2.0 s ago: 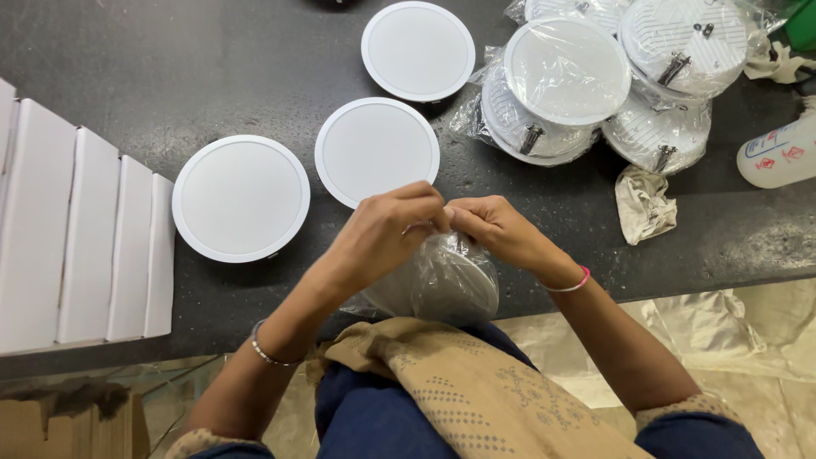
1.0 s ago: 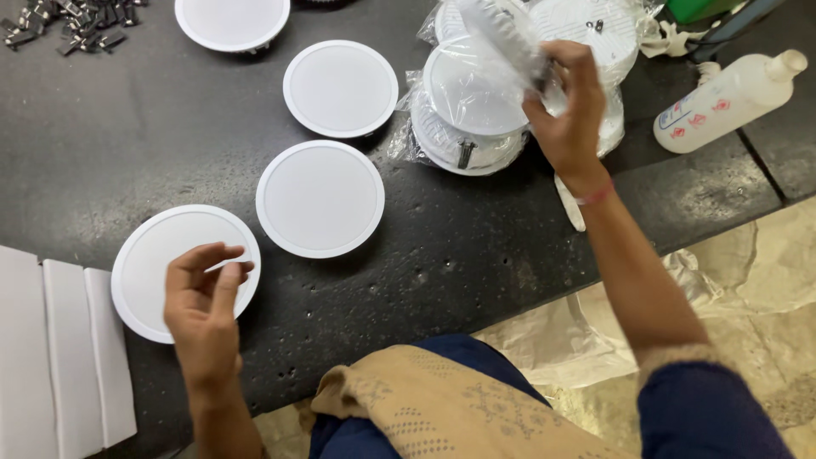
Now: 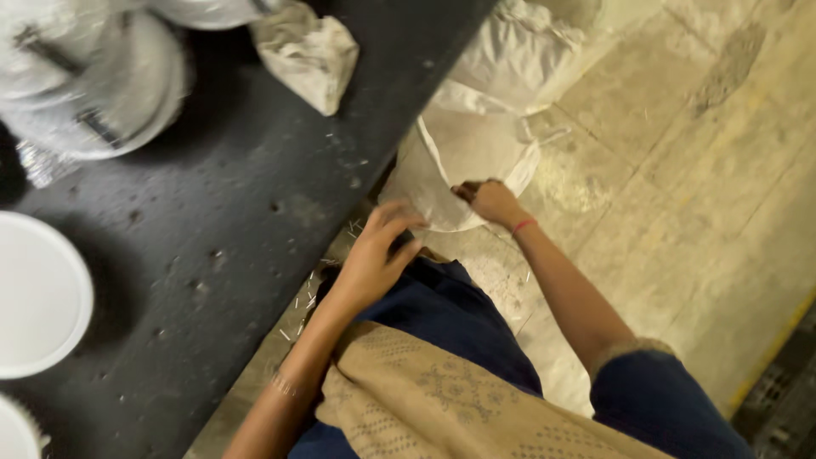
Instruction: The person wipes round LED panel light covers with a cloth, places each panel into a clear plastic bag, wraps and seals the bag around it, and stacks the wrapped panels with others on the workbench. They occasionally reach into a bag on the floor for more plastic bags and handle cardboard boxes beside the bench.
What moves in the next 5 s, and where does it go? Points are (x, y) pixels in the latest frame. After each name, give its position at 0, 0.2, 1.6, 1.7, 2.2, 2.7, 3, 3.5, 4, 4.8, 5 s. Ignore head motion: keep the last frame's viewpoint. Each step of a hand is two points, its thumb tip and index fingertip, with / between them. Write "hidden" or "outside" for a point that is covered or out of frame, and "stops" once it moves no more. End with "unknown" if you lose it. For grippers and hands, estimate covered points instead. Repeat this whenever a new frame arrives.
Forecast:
round white LED panel: (19, 293) (19, 293) (19, 293) (19, 293) (19, 293) (19, 293) (19, 293) (19, 293) (19, 293) (16, 283) outside
clear plastic bag: hidden hidden (485, 147) (511, 128) (353, 86) (202, 262) (177, 296) (176, 303) (194, 337) (171, 372) (169, 369)
white sack with orange print: (465, 166) (464, 199) (491, 155) (474, 149) (424, 203) stops
left hand: (413, 243)/(417, 222) (445, 202)/(443, 190) (444, 136)/(466, 89) (467, 128)/(471, 79) (257, 160)/(273, 161) (86, 340)/(126, 326) (85, 358)/(101, 346) (149, 369)/(156, 351) (144, 416)/(140, 427) (202, 320)/(105, 353) (251, 267)/(141, 294)
right hand: (454, 191)/(453, 190) (466, 232)/(471, 237) (497, 173)/(501, 167) (538, 144)/(549, 138) (498, 91)/(501, 74) (221, 150)/(213, 160) (199, 193)/(208, 192) (204, 212)/(198, 216) (289, 312)/(172, 278) (89, 225)/(34, 252) (37, 218)/(2, 239)

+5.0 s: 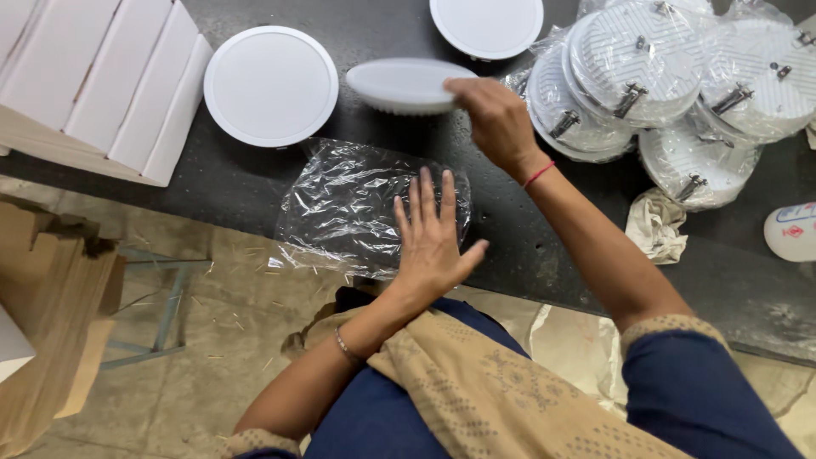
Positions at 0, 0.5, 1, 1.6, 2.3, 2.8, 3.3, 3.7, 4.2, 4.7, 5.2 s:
round white LED panel: (411, 85) (523, 231) (478, 213) (445, 203) (430, 164) (433, 209) (427, 213) (403, 198) (424, 213) (422, 214) (685, 37)
clear plastic bag: (372, 210) (385, 200) (380, 195) (390, 184) (442, 180) (445, 185) (437, 189) (421, 184) (425, 201) (427, 204) (686, 36)
left hand: (478, 245)/(439, 176) (470, 207)/(457, 175) (469, 215)/(462, 183) (505, 210)/(509, 175) (430, 199)/(457, 175) (430, 170)/(437, 164) (442, 145)/(438, 123) (479, 190)/(460, 158) (431, 167)/(432, 159) (391, 171)/(424, 166) (345, 123)/(352, 115)
right hand: (474, 98)/(456, 84) (586, 196)/(572, 197) (534, 213)/(516, 210) (516, 217)/(503, 206) (499, 205)/(484, 197) (490, 179)/(471, 166) (453, 173)/(445, 178) (454, 177)/(447, 184) (452, 169)/(446, 190) (435, 196)/(430, 172) (738, 100)/(728, 95)

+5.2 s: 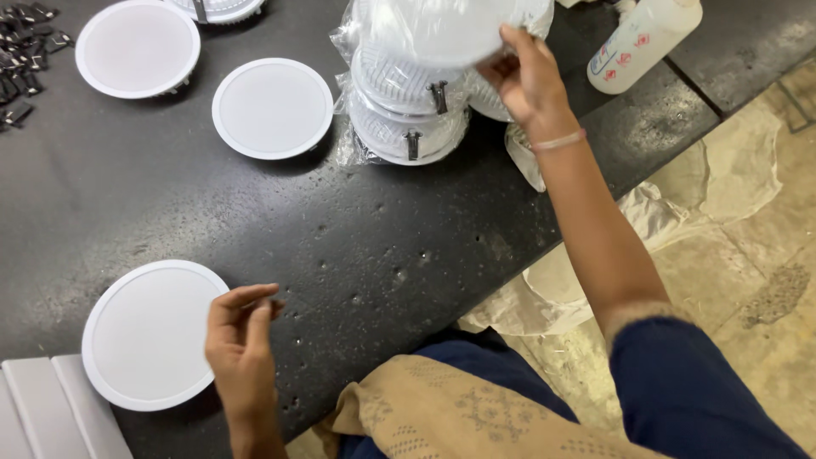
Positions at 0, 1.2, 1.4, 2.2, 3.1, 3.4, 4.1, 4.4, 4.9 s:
round white LED panel: (440, 23) hidden hidden hidden (479, 11) stops
clear plastic bag: (440, 23) hidden hidden hidden (479, 11) stops
clear plastic bag: hidden hidden hidden (593, 267) (460, 181) (364, 209) (390, 230) (378, 235) (354, 259)
white sack with orange print: (542, 293) (568, 317) (580, 327) (624, 266) (564, 290) stops
left hand: (262, 300)/(262, 289) (541, 304)/(553, 287) (552, 323)/(575, 298) (589, 269)/(582, 220) (409, 196)/(410, 186) (410, 262)/(387, 233) (411, 331)/(417, 322) (326, 266)/(303, 260) (262, 298)/(252, 297)
right hand: (509, 30)/(499, 28) (572, 358)/(576, 365) (561, 360)/(562, 357) (610, 272)/(611, 268) (585, 177)/(576, 170) (391, 244)/(373, 225) (327, 195)/(321, 164) (328, 246)/(316, 176) (412, 279)/(388, 225)

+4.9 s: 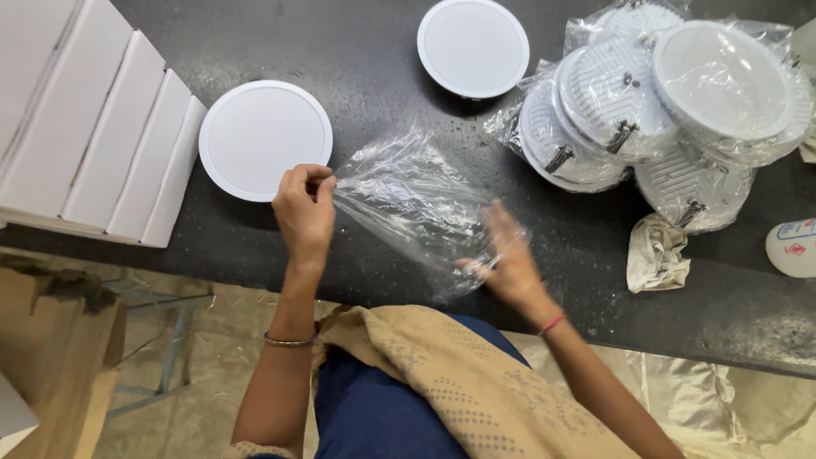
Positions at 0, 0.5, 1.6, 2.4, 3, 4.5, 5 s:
round white LED panel: (473, 47) (473, 47) (470, 39) (570, 284) (520, 254) (402, 190) (418, 219)
clear plastic bag: (427, 210) (425, 220) (421, 210) (415, 187) (403, 188) (418, 204) (444, 200)
left hand: (340, 179)/(335, 172) (445, 196)/(429, 150) (422, 181)/(395, 137) (472, 241)/(489, 196) (470, 237)/(478, 203) (369, 260)/(383, 199) (402, 206)/(413, 179)
right hand: (454, 267)/(474, 209) (467, 311)/(469, 248) (460, 88)/(458, 50) (659, 298)/(644, 285) (571, 289)/(559, 276) (462, 220)/(454, 208) (553, 193)/(544, 179)

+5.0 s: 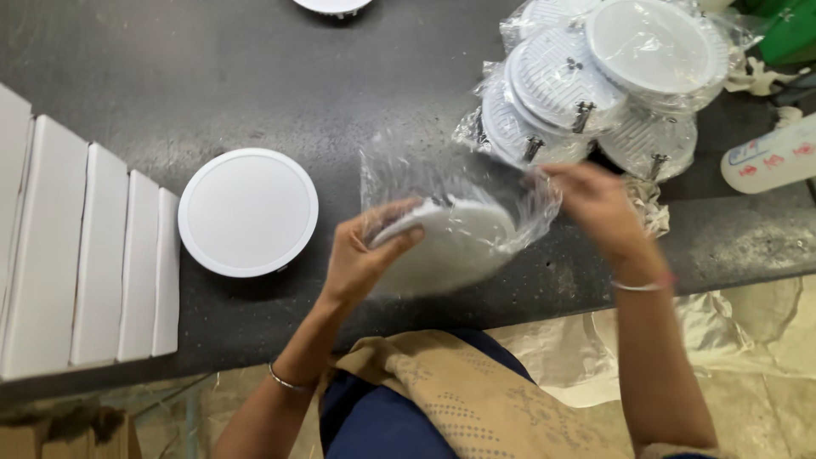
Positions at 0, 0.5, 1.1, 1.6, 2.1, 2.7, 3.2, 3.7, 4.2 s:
round white LED panel: (440, 246) (439, 288) (428, 288) (441, 294) (444, 294) (442, 294) (651, 46) hidden hidden
clear plastic bag: (453, 219) (448, 270) (442, 272) (439, 281) (441, 287) (444, 290) (651, 46) hidden hidden
white sack with orange print: (567, 357) (567, 357) (567, 357) (567, 357) (567, 357) (567, 357) (567, 357) (567, 357) (591, 343)
left hand: (416, 237)/(416, 207) (429, 239)/(425, 223) (493, 287)/(453, 247) (448, 252)/(453, 205) (414, 254)/(436, 250) (408, 250)/(439, 245) (355, 235)/(359, 216) (476, 289)/(480, 277) (608, 373)/(618, 346)
right hand: (552, 185)/(537, 173) (463, 260)/(444, 240) (455, 235)/(440, 248) (454, 231)/(444, 250) (447, 237)/(441, 255) (454, 275)/(440, 248) (665, 73)/(701, 45) unknown

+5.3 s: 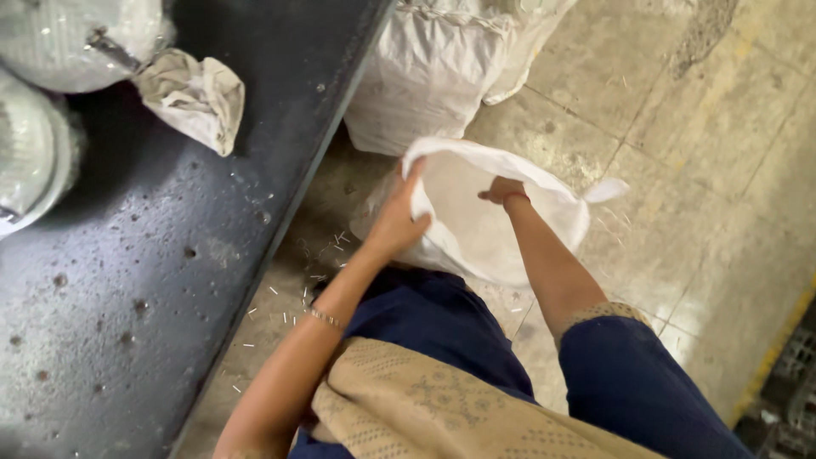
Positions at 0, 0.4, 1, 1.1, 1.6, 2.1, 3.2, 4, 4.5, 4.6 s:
clear plastic bag: hidden (428, 115) (176, 253) (139, 294) (0, 426) outside (75, 301) (11, 335) outside outside
white sack with orange print: (485, 214) (410, 165) (391, 200) (391, 200) (391, 200) hidden hidden hidden hidden hidden
left hand: (427, 216)/(415, 153) (370, 193)/(330, 150) (106, 277)/(111, 267) (57, 329)/(63, 317) outside outside outside outside outside outside
right hand: (468, 196)/(495, 183) (462, 138)/(461, 126) (273, 242)/(245, 200) (249, 289)/(226, 273) (54, 270)/(28, 270) outside outside (66, 349)/outside (63, 335)/outside (50, 333)/outside

